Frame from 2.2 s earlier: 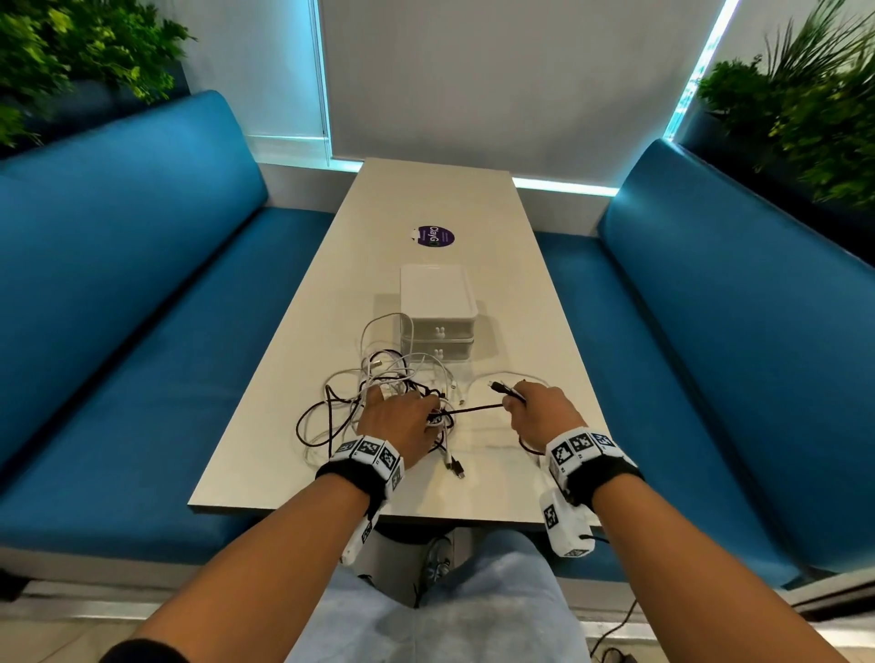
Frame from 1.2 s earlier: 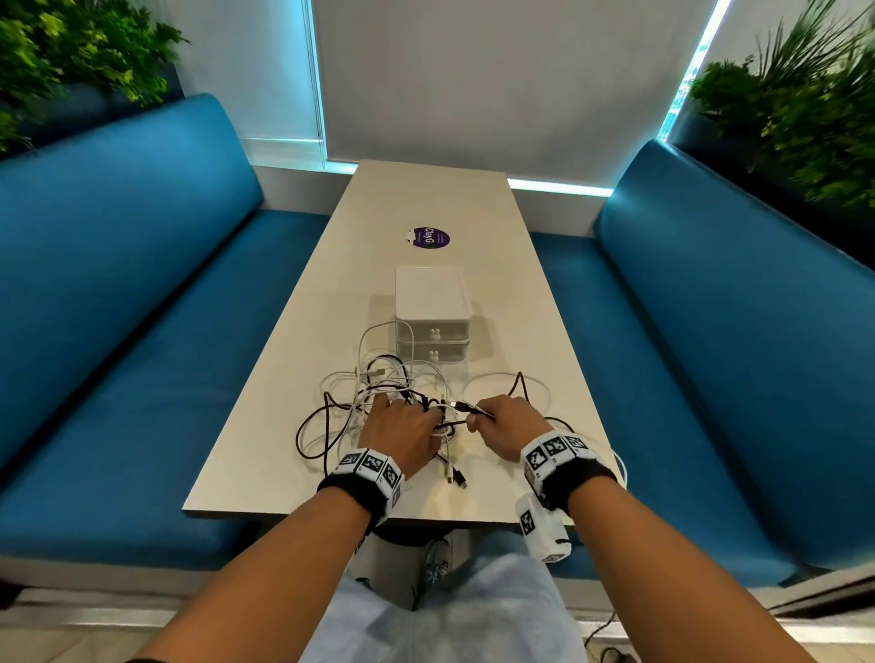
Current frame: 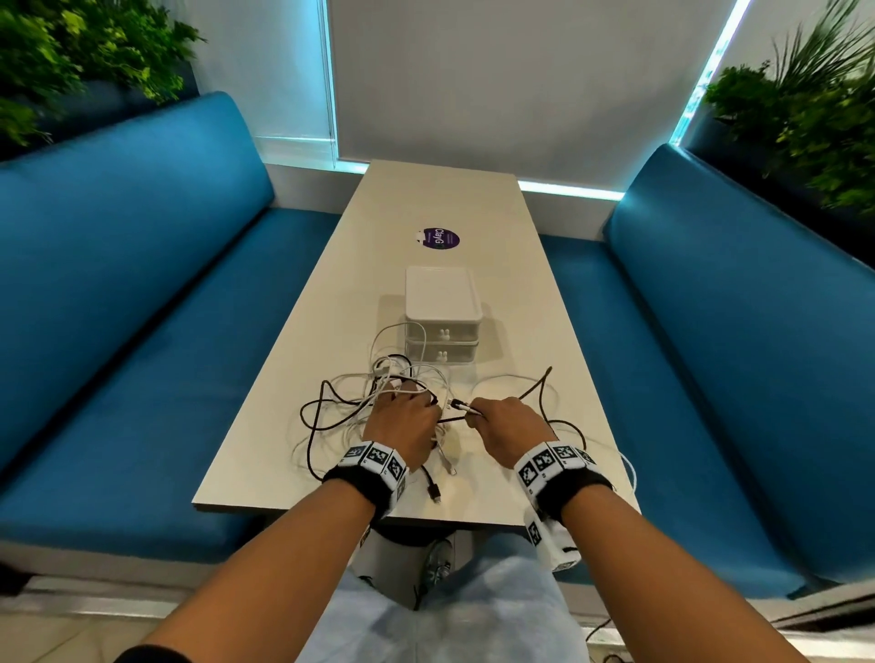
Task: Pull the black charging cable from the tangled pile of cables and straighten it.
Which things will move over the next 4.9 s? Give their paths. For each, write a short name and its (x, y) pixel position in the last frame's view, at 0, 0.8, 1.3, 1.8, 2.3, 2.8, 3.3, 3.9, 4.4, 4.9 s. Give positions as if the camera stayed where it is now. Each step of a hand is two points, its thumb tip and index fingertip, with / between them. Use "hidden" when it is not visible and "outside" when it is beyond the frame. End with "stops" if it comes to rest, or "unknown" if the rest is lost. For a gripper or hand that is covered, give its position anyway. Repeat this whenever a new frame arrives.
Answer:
black charging cable: (541, 394) (545, 401) (543, 395) (548, 393) (554, 394) (555, 392) (559, 396) (553, 410) (547, 395) (545, 391)
white charging cable: (591, 440) (594, 441) (607, 448) (618, 452) (531, 380) (523, 378) (616, 442) (608, 454) (609, 454) (528, 384)
left hand: (430, 430)/(433, 418) (444, 423)/(444, 409) (442, 422)/(441, 409) (435, 430)/(435, 411) (423, 427)/(430, 419) (429, 429)/(434, 410) (430, 429)/(433, 417) (434, 431)/(445, 428) (433, 431)/(432, 415) (448, 449)/(444, 418)
right hand: (471, 415)/(474, 422) (460, 422)/(473, 434) (470, 416)/(482, 429) (474, 412)/(485, 424) (490, 411)/(501, 422) (504, 407)/(515, 419) (513, 415)/(515, 412) (465, 426)/(453, 418) (473, 411)/(482, 419) (514, 410)/(518, 420)

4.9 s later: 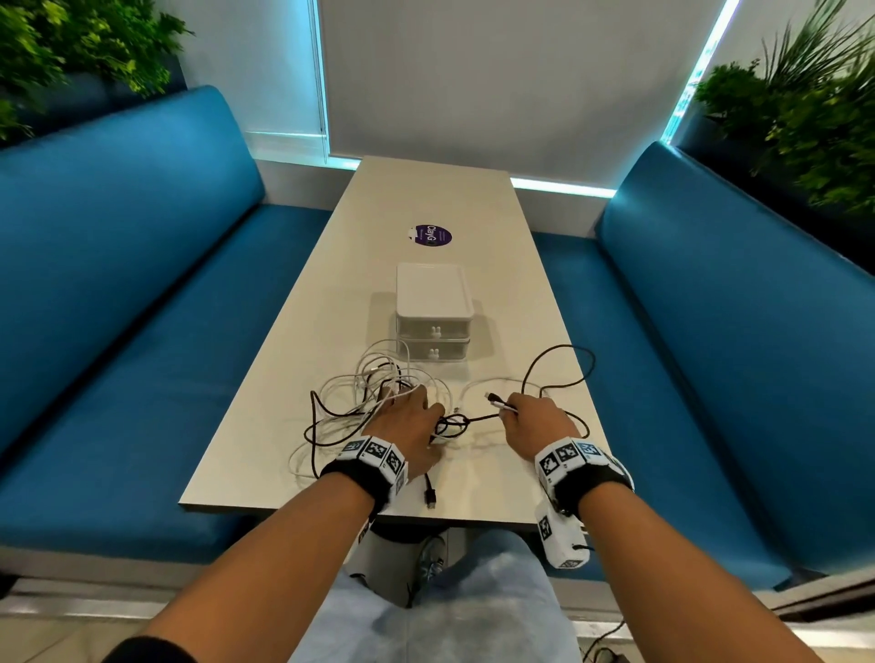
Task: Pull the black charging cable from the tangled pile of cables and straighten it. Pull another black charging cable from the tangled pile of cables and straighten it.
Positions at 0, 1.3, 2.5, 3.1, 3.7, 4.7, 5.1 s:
black charging cable: (536, 388) (508, 396) (532, 397) (542, 394) (587, 399) (595, 410) (582, 422)
white charging cable: (520, 381) (616, 451) (633, 445) (625, 443) (558, 403) (610, 420) (632, 480)
left hand: (439, 447)/(435, 416) (473, 439)/(460, 410) (442, 424)/(431, 429) (441, 431)/(433, 432) (424, 421)/(432, 413) (405, 483)/(417, 466) (430, 449)/(430, 443)
right hand: (505, 407)/(510, 417) (506, 413)/(509, 427) (569, 434)/(562, 438) (509, 436)/(521, 433) (599, 444)/(597, 451) (530, 413)/(529, 418) (491, 433)/(483, 436)

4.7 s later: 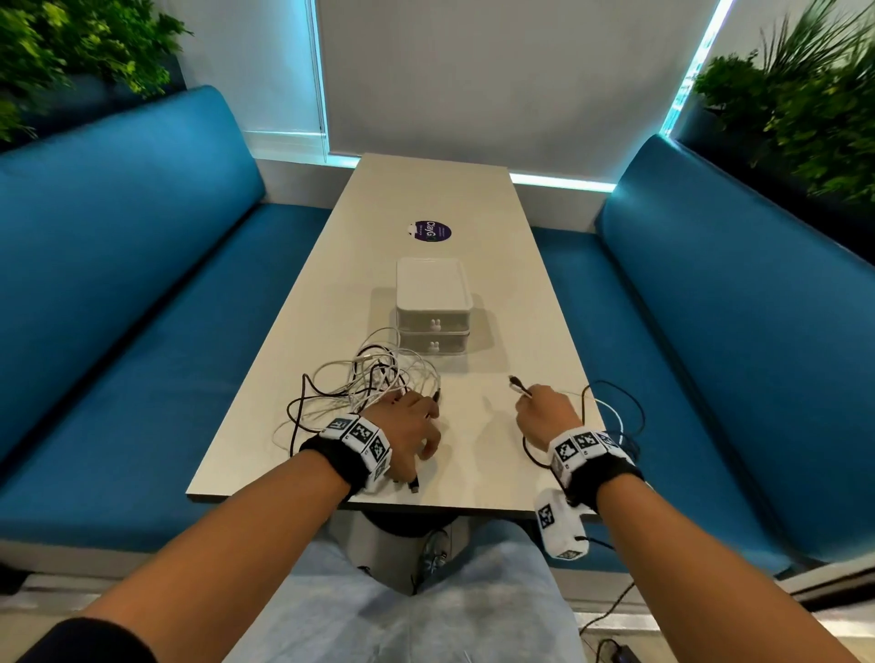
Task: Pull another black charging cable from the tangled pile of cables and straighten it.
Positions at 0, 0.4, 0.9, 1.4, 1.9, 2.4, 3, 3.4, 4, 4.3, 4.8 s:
black charging cable: (593, 399) (580, 411) (575, 415) (574, 416) (577, 408) (574, 405) (582, 403) (573, 405) (585, 400) stops
black charging cable: (328, 398) (333, 401) (398, 406) (446, 408) (459, 428) (455, 422) (480, 430) (465, 415) (476, 424) (473, 426) (469, 414)
white charging cable: (608, 409) (630, 467) (615, 481) (617, 477) (598, 459) (563, 392) (535, 522) (558, 389) (531, 516) (551, 386) (552, 385)
left hand: (406, 472)/(418, 456) (431, 439)/(431, 434) (447, 415)/(444, 408) (454, 421)/(444, 412) (441, 430)/(432, 433) (455, 429)/(444, 427) (449, 431)/(439, 432) (440, 421)/(451, 426) (423, 424)/(433, 430) (434, 423)/(442, 430) (429, 411)/(426, 420)
right hand: (529, 403)/(528, 408) (491, 423)/(484, 427) (464, 401)/(463, 410) (460, 404)/(459, 412) (493, 409)/(488, 417) (456, 397)/(459, 412) (520, 414)/(519, 414) (469, 432)/(463, 430) (524, 418)/(521, 413) (496, 402)/(502, 404) (508, 418)/(507, 418)

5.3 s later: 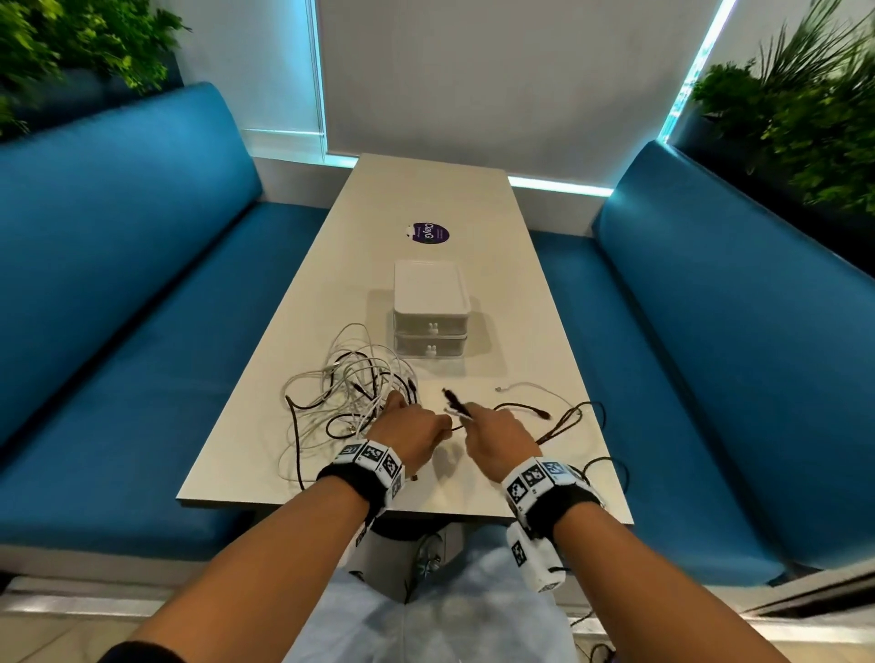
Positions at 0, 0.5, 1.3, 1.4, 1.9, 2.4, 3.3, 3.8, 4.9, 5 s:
black charging cable: (566, 417) (577, 406) (567, 413) (571, 410) (567, 412) (575, 406) (568, 413) (573, 409) (631, 424) (611, 423)
black charging cable: (458, 427) (483, 433) (459, 429) (476, 431) (537, 408) (464, 420) (530, 413) (536, 400) (661, 452) (593, 419)
white charging cable: (552, 394) (529, 522) (553, 395) (529, 529) (555, 390) (528, 524) (547, 392) (524, 522) (584, 539) (565, 544)
left hand: (439, 425)/(437, 438) (423, 428)/(427, 435) (432, 425)/(420, 430) (416, 427)/(415, 433) (427, 426)/(425, 438) (416, 421)/(409, 427) (431, 429)/(427, 430) (442, 428)/(441, 422) (390, 426)/(411, 410) (389, 424)/(410, 413)
right hand: (466, 420)/(463, 419) (527, 430)/(526, 430) (482, 431)/(485, 428) (521, 433)/(521, 427) (452, 427)/(453, 421) (482, 419)/(492, 419) (457, 437)/(469, 440) (487, 428)/(496, 429) (605, 458)/(604, 457) (605, 445)/(599, 451)

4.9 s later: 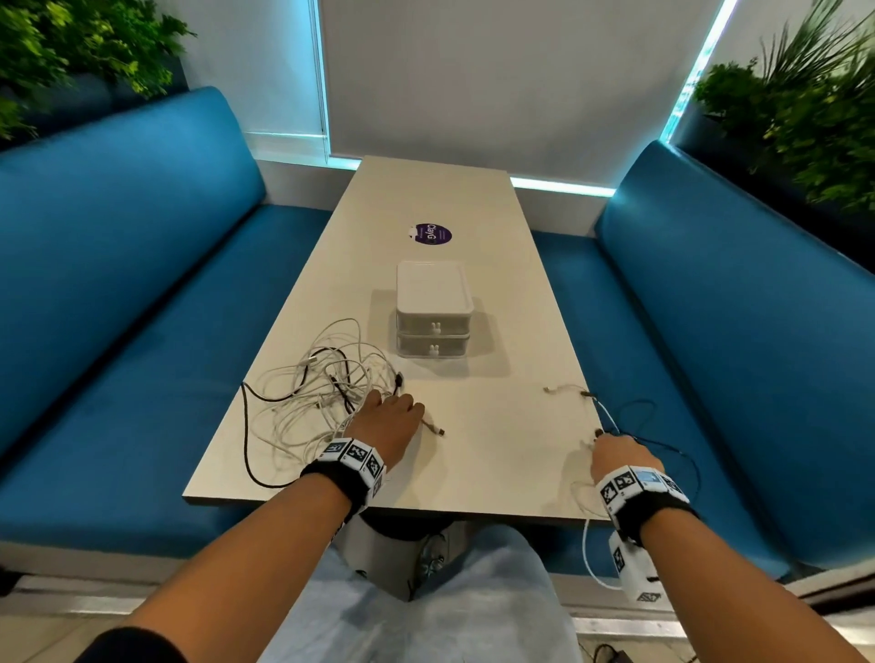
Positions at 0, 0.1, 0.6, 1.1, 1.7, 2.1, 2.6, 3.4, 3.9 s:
black charging cable: (633, 422) (614, 421) (603, 467) (576, 449) (576, 448) (583, 433) (574, 455) (602, 454) (588, 456)
black charging cable: (663, 450) (596, 417) (506, 382) (465, 381) (465, 383) (476, 412) (460, 397) (530, 382) (469, 410)
white charging cable: (587, 537) (568, 542) (630, 493) stops
white charging cable: (431, 427) (431, 427) (451, 401) (449, 414) (456, 438) (460, 447) (465, 424) (494, 418) (479, 435)
left hand: (393, 424)/(414, 409) (392, 422)/(413, 412) (419, 412)/(433, 410) (447, 422)/(446, 427) (446, 435)/(436, 436) (408, 437)/(418, 438) (439, 432)/(452, 431) (426, 431)/(432, 440) (430, 436)/(444, 444)
right hand: (607, 456)/(606, 456) (608, 443)/(602, 450) (497, 395)/(492, 417) (461, 409)/(457, 423) (465, 408)/(464, 421) (486, 431)/(492, 433) (465, 419)/(466, 425) (533, 403)/(532, 398) (475, 426)/(469, 425)

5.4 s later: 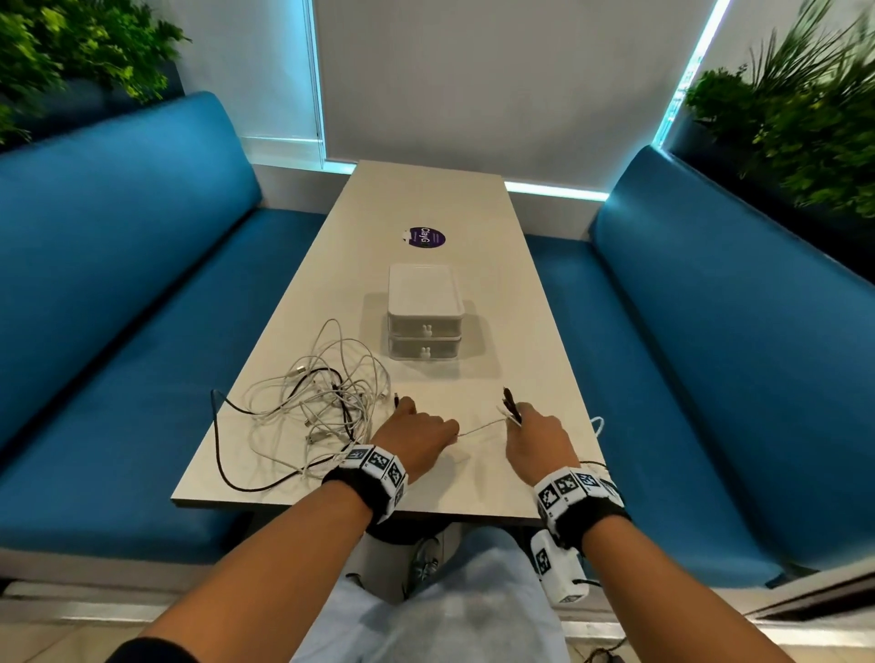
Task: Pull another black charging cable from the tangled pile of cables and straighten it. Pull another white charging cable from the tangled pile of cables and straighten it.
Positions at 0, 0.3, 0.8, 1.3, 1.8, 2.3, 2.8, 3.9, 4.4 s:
black charging cable: (597, 465) (587, 469) (591, 467) (574, 417) (585, 461) (584, 466) (589, 466) (544, 402) (506, 374)
black charging cable: (511, 405) (471, 420) (484, 412) (573, 417) (498, 385) (481, 404) (491, 399) (544, 402) (506, 374)
white charging cable: (483, 427) (465, 430) (475, 435) (559, 429) (553, 430) (540, 428) (546, 427) (504, 421) (561, 427)
thin white charging cable: hidden hidden hidden hidden (329, 333) (310, 335) (436, 382) (483, 440) (469, 444)
tangled pile of cables: (314, 406) (314, 406) (314, 406) (314, 406) (314, 406) (309, 399) (324, 402) (333, 416) (333, 416)
left hand: (437, 432)/(438, 436) (449, 430)/(446, 435) (463, 431)/(450, 430) (431, 400)/(433, 392) (383, 365)/(387, 347) (355, 375)/(366, 362) (417, 354)/(423, 365) (432, 439)/(436, 442) (435, 436)/(437, 440)
right hand: (511, 421)/(516, 418) (470, 435)/(471, 445) (483, 422)/(481, 422) (586, 442)/(582, 444) (492, 409)/(490, 419) (475, 419)/(474, 439) (494, 424)/(480, 430) (539, 420)/(543, 433) (495, 391)/(487, 416)

